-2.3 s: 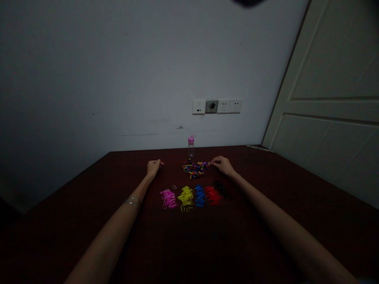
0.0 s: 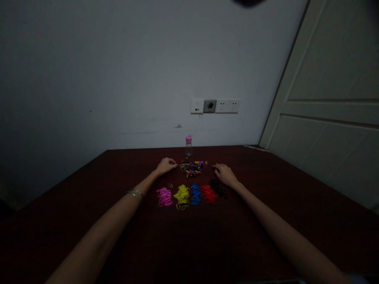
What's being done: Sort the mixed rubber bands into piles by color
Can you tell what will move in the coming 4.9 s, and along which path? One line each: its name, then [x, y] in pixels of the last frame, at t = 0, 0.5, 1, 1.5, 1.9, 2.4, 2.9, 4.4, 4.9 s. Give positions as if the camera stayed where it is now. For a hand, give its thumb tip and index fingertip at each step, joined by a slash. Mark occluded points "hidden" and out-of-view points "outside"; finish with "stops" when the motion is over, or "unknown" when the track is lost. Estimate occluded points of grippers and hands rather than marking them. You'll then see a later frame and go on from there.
red rubber band: hidden [179, 165] [180, 166] [179, 166] [198, 178] [202, 184] hidden hidden hidden
left hand: [176, 165]/[176, 166] [177, 164]/[178, 165] [179, 166]/[178, 166] [177, 166]/[178, 166] [195, 177]/[197, 178] [200, 184]/[202, 185] [179, 159]/[178, 165] [164, 160]/[163, 165] [165, 160]/[164, 165]

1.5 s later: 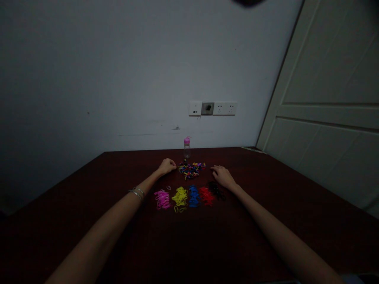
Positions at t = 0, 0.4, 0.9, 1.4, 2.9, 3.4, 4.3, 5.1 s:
red rubber band: [177, 168] [196, 179] [201, 186] hidden hidden hidden hidden hidden
red rubber band: hidden hidden hidden hidden hidden [204, 165] [203, 183] hidden
left hand: [175, 167]/[176, 168] [193, 179]/[195, 180] [198, 186]/[200, 187] [178, 160]/[177, 167] [162, 162]/[161, 167] stops
right hand: [214, 172]/[211, 169] [214, 172]/[211, 169] [213, 171]/[210, 169] [213, 172]/[210, 169] [208, 168]/[204, 167] [210, 168]/[205, 167] [205, 181]/[202, 180] [216, 175]/[215, 169]

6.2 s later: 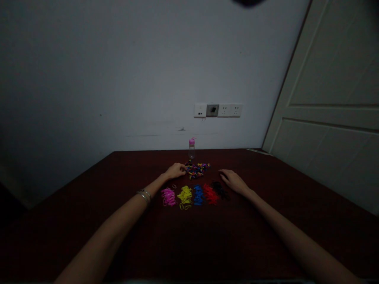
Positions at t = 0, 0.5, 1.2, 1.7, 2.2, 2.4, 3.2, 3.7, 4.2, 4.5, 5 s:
black rubber band: hidden hidden [184, 170] [192, 169] [204, 172] [206, 175] hidden hidden hidden hidden hidden
left hand: [185, 173]/[187, 172] [185, 171]/[186, 171] [183, 170]/[184, 170] [191, 169]/[191, 170] [203, 172]/[203, 173] [205, 173]/[205, 174] [192, 164]/[192, 165] [161, 160]/[162, 160] stops
right hand: [221, 175]/[218, 172] [221, 175]/[218, 172] [221, 175]/[218, 172] [221, 175]/[218, 172] [221, 175]/[218, 172] [221, 175]/[218, 172] [221, 175]/[218, 172] [221, 175]/[218, 173] [217, 172]/[215, 170] [213, 169]/[212, 167] [211, 167]/[211, 168]

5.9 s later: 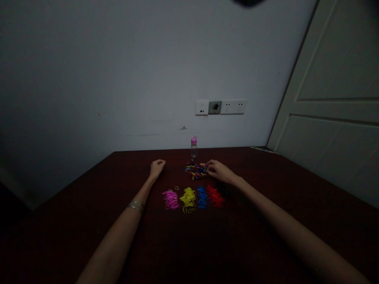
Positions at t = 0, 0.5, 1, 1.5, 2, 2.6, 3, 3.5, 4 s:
blue rubber band: [207, 171] [201, 187] hidden hidden hidden hidden hidden hidden hidden
blue rubber band: hidden hidden hidden hidden [185, 170] [184, 170] [188, 171] [200, 185] hidden
left hand: [165, 161]/[166, 163] [166, 162]/[166, 163] [166, 162]/[167, 164] [170, 166]/[172, 166] [184, 171]/[184, 170] [181, 170]/[183, 171] [186, 171]/[188, 172] [196, 184]/[199, 185] [187, 164]/[187, 169]
right hand: [208, 172]/[207, 174] [204, 186]/[203, 189] [221, 174]/[218, 174] [225, 173]/[223, 170] stops

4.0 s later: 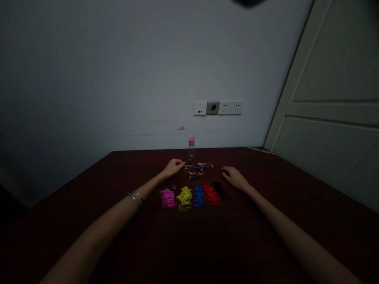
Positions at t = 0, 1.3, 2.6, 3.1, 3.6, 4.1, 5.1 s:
yellow rubber band: [212, 166] [212, 166] [188, 184] hidden hidden hidden hidden
left hand: [185, 163]/[184, 168] [169, 160]/[170, 165] [169, 160]/[170, 165] [170, 160]/[171, 165] [180, 169]/[179, 170] [185, 171]/[184, 170] [186, 169]/[186, 169]
right hand: [223, 172]/[220, 170] [214, 166]/[215, 167] [192, 186]/[191, 186] [211, 172]/[208, 171] [220, 173]/[218, 171] stops

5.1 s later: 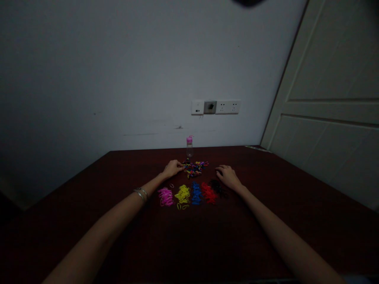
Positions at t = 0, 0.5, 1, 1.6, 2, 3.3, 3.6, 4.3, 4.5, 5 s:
yellow rubber band: [184, 168] [182, 168] [181, 168] [180, 186] hidden hidden hidden hidden hidden hidden
red rubber band: hidden hidden hidden hidden hidden hidden hidden hidden [199, 172] [206, 176]
left hand: [184, 168]/[184, 168] [181, 168]/[181, 168] [177, 169]/[179, 170] [178, 185]/[180, 186] [176, 173]/[176, 174] [156, 160]/[157, 165] stops

